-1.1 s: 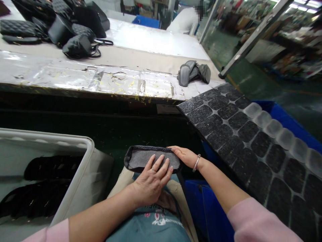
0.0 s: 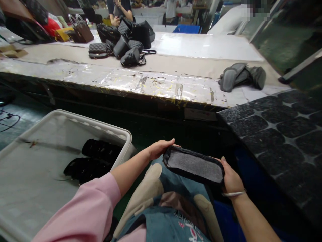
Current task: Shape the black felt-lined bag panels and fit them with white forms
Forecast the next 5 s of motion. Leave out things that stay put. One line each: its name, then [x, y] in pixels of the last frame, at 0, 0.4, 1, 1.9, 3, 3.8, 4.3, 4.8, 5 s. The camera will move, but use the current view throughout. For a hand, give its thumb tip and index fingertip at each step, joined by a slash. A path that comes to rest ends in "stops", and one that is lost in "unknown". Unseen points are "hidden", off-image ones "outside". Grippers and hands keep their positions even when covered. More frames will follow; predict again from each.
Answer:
black oval bag panel with grey felt lining: [194, 165] [193, 166] [193, 166] [195, 165] [188, 164] [186, 163] [186, 165] [187, 164] [185, 162]
left hand: [175, 139]/[180, 148] [180, 144]/[183, 149] [170, 153]/[166, 149] [169, 152]/[168, 154] [167, 150]/[171, 148] [166, 149]/[169, 150] [171, 147]/[170, 147] [172, 152]/[172, 147] [169, 156]/[167, 154]
right hand: [221, 156]/[208, 158] [220, 156]/[208, 158] [221, 157]/[212, 161] [221, 157]/[212, 162] [175, 148]/[170, 146] [174, 148]/[168, 146] [177, 150]/[171, 149] [179, 148]/[174, 148] [178, 148]/[175, 147]

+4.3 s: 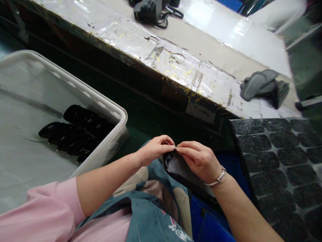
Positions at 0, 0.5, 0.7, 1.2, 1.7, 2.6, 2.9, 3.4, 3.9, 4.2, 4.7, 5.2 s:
left hand: [177, 148]/[175, 147] [177, 154]/[177, 147] [172, 158]/[170, 155] [167, 156]/[170, 154] [166, 153]/[171, 150] [167, 153]/[172, 150] [167, 153]/[172, 151] [166, 154]/[173, 151] [167, 154]/[173, 152] [167, 147]/[169, 150] [186, 144]/[175, 147] [188, 147]/[177, 148]
right hand: [183, 153]/[176, 151] [186, 153]/[181, 151] [185, 152]/[181, 150] [179, 157]/[176, 151] [173, 151]/[173, 151] [177, 153]/[175, 151] [174, 151]/[170, 151] [175, 149]/[174, 159] [173, 153]/[171, 157] [175, 154]/[172, 157] [189, 181]/[187, 169] [202, 185]/[204, 175]

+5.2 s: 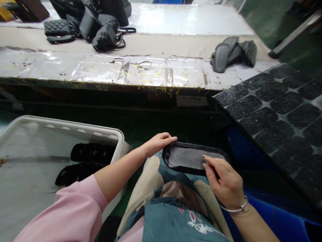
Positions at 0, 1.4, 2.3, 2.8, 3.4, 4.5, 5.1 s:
left hand: [179, 138]/[171, 144] [181, 143]/[174, 146] [183, 140]/[175, 144] [180, 138]/[176, 144] [169, 141]/[174, 142] [169, 151]/[167, 152] [168, 149]/[169, 151]
right hand: [206, 166]/[203, 157] [206, 166]/[201, 157] [205, 166]/[201, 157] [205, 166]/[201, 157] [197, 156]/[193, 147] [171, 144]/[171, 146] [174, 144]/[171, 146]

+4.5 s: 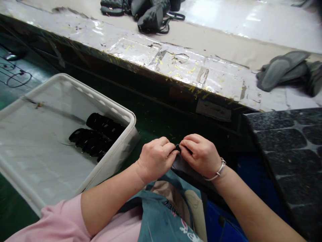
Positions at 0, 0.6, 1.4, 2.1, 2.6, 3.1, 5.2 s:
black oval bag panel with grey felt lining: [195, 171] [198, 176] [200, 175] [204, 174] [201, 173] [199, 172] [204, 174]
left hand: [177, 152]/[174, 152] [177, 150]/[177, 152] [174, 148]/[174, 151] [182, 148]/[181, 147] [179, 149]/[181, 146] [183, 148]/[179, 147] [163, 156]/[172, 146]
right hand: [182, 146]/[180, 148] [185, 147]/[181, 148] [184, 151]/[179, 149] [200, 148]/[195, 142] [181, 149]/[183, 150] [180, 148]/[182, 145] [261, 183]/[249, 167]

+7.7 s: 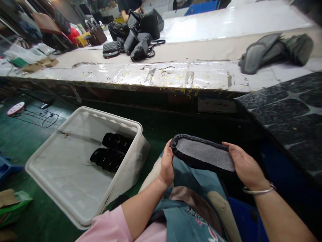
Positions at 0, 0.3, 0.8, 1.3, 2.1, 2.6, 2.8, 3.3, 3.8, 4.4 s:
black oval bag panel with grey felt lining: [203, 153] [202, 152] [202, 153] [201, 154] [201, 153] [201, 153] [197, 152] [199, 151] [195, 150] [195, 149]
right hand: [230, 147]/[222, 145] [230, 146]/[223, 144] [230, 146]/[222, 145] [230, 148]/[223, 146] [230, 146]/[223, 145] [230, 147]/[231, 141] [209, 152]/[211, 145] [176, 150]/[176, 151] stops

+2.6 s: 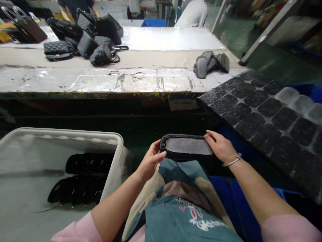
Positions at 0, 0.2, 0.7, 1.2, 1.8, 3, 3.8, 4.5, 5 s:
black oval bag panel with grey felt lining: [187, 147] [185, 147] [187, 146] [184, 146] [184, 145] [174, 146] [175, 146] [172, 147] [174, 147]
left hand: [167, 151]/[164, 140] [161, 149]/[164, 139] [162, 147]/[162, 138] [162, 147]/[165, 147] [160, 146]/[164, 150] [158, 154]/[159, 147] [163, 151]/[160, 143] [164, 156]/[158, 146] [155, 147]/[161, 144]
right hand: [206, 136]/[205, 131] [194, 144]/[194, 138] [167, 151]/[167, 151] [166, 150]/[166, 151] [165, 151]/[165, 150] [168, 144]/[168, 142] [162, 147]/[166, 150] [163, 150]/[165, 148] [167, 153]/[168, 151]

